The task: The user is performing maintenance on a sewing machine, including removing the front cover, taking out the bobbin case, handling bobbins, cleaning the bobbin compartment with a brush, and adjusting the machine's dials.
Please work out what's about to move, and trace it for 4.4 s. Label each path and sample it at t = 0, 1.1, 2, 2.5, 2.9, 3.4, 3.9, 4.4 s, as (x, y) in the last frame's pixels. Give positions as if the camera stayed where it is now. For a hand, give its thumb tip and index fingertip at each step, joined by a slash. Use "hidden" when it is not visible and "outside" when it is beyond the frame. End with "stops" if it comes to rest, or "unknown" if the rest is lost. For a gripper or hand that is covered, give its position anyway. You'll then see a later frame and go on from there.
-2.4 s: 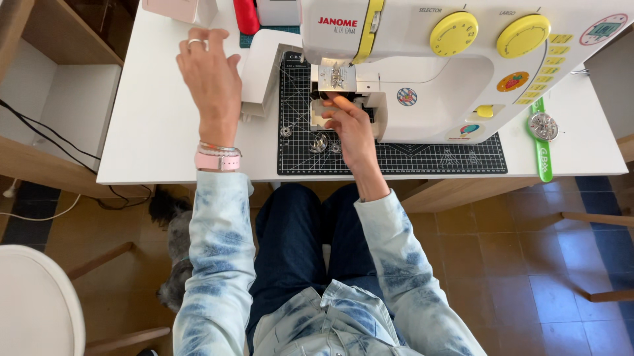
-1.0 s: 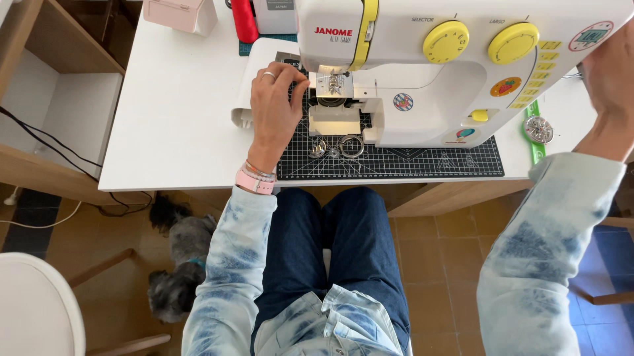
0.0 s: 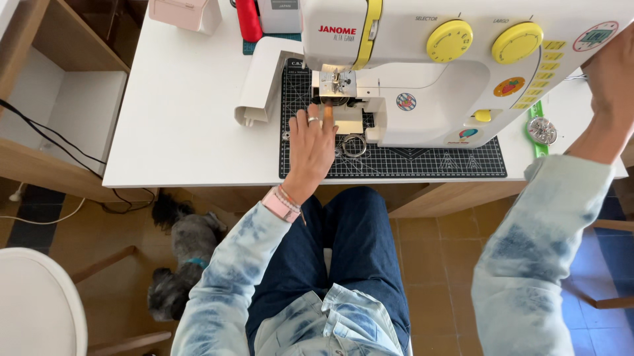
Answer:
left hand: (331, 126)/(328, 105) (347, 125)/(338, 114) (308, 123)/(321, 106) (320, 122)/(323, 117) (320, 125)/(332, 117) (330, 126)/(345, 102) (332, 125)/(346, 100) (343, 121)/(359, 98)
right hand: (602, 38)/(605, 37) (448, 98)/(502, 58) (345, 125)/(338, 112) (337, 132)/(331, 115) (337, 128)/(333, 123) (356, 116)/(354, 94) (438, 109)/(456, 80) (530, 85)/(581, 60)

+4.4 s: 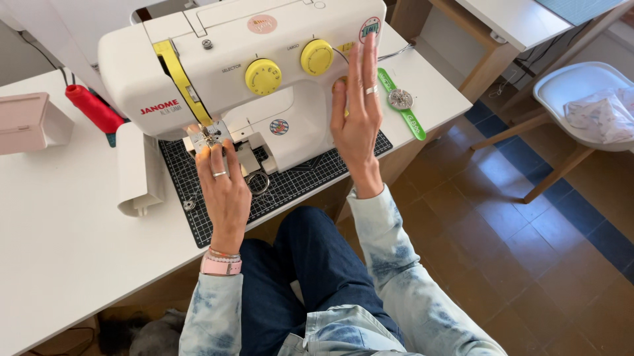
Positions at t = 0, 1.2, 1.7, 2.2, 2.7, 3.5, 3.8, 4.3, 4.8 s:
left hand: (226, 167)/(227, 142) (243, 164)/(240, 137) (240, 163)/(239, 137) (242, 163)/(240, 137) (242, 164)/(241, 138) (246, 165)/(241, 139) stops
right hand: (344, 79)/(358, 51) (374, 10)/outside (375, 4)/outside (370, 12)/outside (382, 23)/outside (375, 11)/outside (378, 4)/outside (380, 5)/outside (378, 5)/outside

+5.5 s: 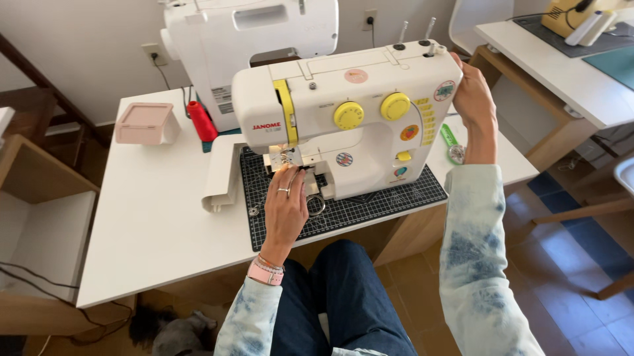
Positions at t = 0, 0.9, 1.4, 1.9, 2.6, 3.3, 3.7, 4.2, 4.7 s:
left hand: (303, 185)/(303, 171) (280, 161)/(272, 156) (271, 188)/(272, 189) (303, 261)/(298, 243) (295, 199)/(288, 199) (297, 201)/(291, 196) (294, 200)/(295, 193) (266, 199)/(273, 202) (271, 207)/(271, 206)
right hand: (449, 54)/(431, 67) (297, 181)/(283, 177) (296, 171)/(286, 168) (317, 156)/(316, 147) (321, 152)/(320, 152) (317, 172)/(312, 171) (289, 205)/(293, 203) (299, 220)/(296, 210) (292, 221)/(287, 211)

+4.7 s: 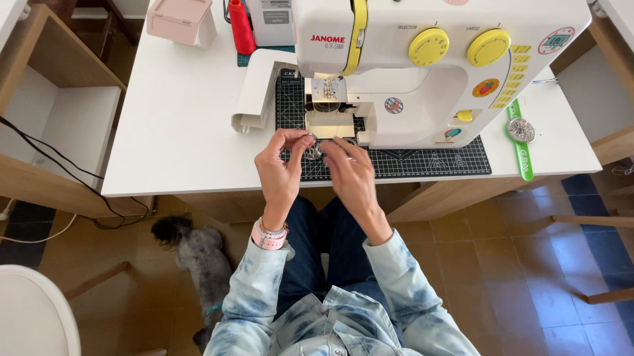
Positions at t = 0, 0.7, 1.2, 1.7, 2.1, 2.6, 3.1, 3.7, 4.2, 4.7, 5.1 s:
left hand: (310, 136)/(310, 135) (302, 140)/(299, 141) (303, 145)/(302, 139) (325, 148)/(327, 144) (328, 151)/(330, 145) (334, 153)/(337, 147) (340, 155)/(342, 147) (341, 160)/(343, 151) (343, 162)/(346, 153) stops
right hand: (325, 157)/(323, 145) (386, 110)/(392, 99) (410, 46)/(443, 31) (409, 48)/(445, 37) (408, 41)/(445, 42) (410, 47)/(441, 34) (422, 52)/(433, 29) (470, 43)/(518, 36) (472, 40)/(502, 30) (484, 27)/(508, 51) (492, 24)/(503, 49)

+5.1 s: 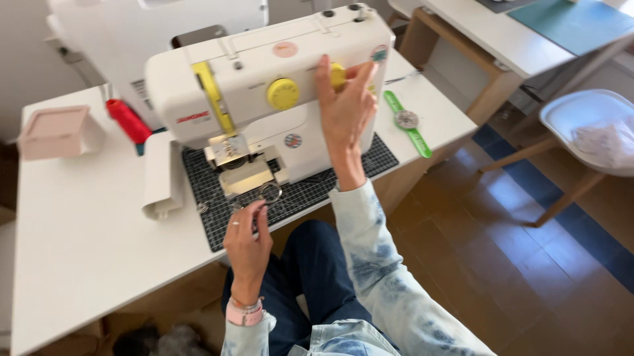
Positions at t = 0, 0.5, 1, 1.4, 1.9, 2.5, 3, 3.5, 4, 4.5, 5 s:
left hand: (264, 210)/(264, 203) (267, 210)/(266, 202) (277, 212)/(276, 204) (291, 178)/(280, 161) (329, 65)/(283, 28) (328, 66)/(284, 33) (327, 64)/(284, 36) (380, 39)/(350, 4) (401, 20)/outside outside/(232, 4) (214, 48)/(218, 50)
right hand: (322, 61)/(344, 74) (324, 60)/(354, 67) (317, 22)/(333, 12) (303, 17)/(331, 3) (313, 22)/(330, 3) (372, 33)/(357, 19) outside/(365, 0) outside outside (292, 35)/(280, 21) (232, 50)/(213, 25)

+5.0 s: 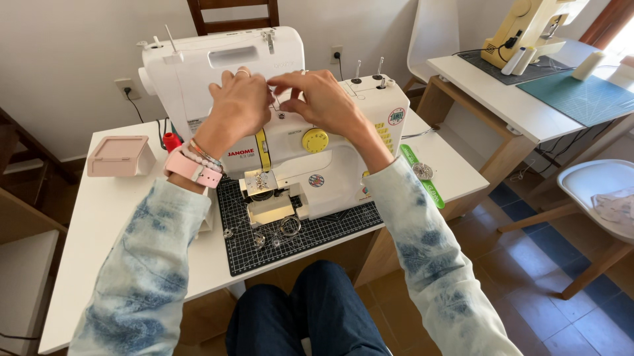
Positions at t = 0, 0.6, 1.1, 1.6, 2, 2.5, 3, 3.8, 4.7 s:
length of white thread: (274, 91) (413, 61) (443, 89) (438, 93) (436, 96) hidden hidden hidden hidden
left hand: (268, 102)/(269, 103) (321, 79)/(319, 89) (383, 165)/(373, 151) (366, 105)/(362, 84) (414, 95)/(376, 73) (327, 96)/(299, 83) (233, 95)/(228, 121) (190, 156)/(199, 153) (306, 98)/(297, 67)
right hand: (282, 104)/(271, 86) (472, 33)/(470, 29) (457, 14)/(455, 14) (466, 51)/(455, 31) (458, 76)/(445, 51) (424, 70)/(419, 45) (354, 84)/(344, 75) (369, 67)/(361, 49) (343, 86)/(327, 67)

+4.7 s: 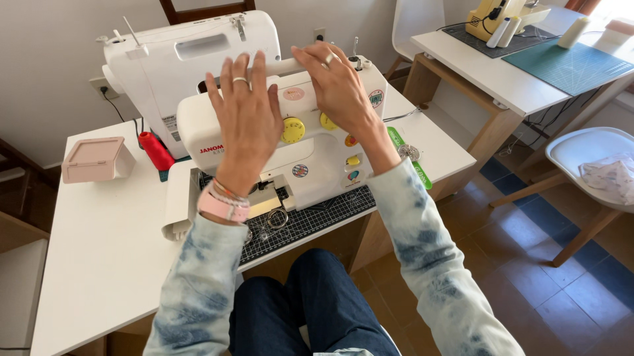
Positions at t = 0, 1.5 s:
white fold-up carry handle: (285, 68) (286, 83)
left hand: (274, 85)/(262, 53) (381, 91)/(365, 64)
right hand: (313, 70)/(294, 51) (384, 58)/(366, 56)

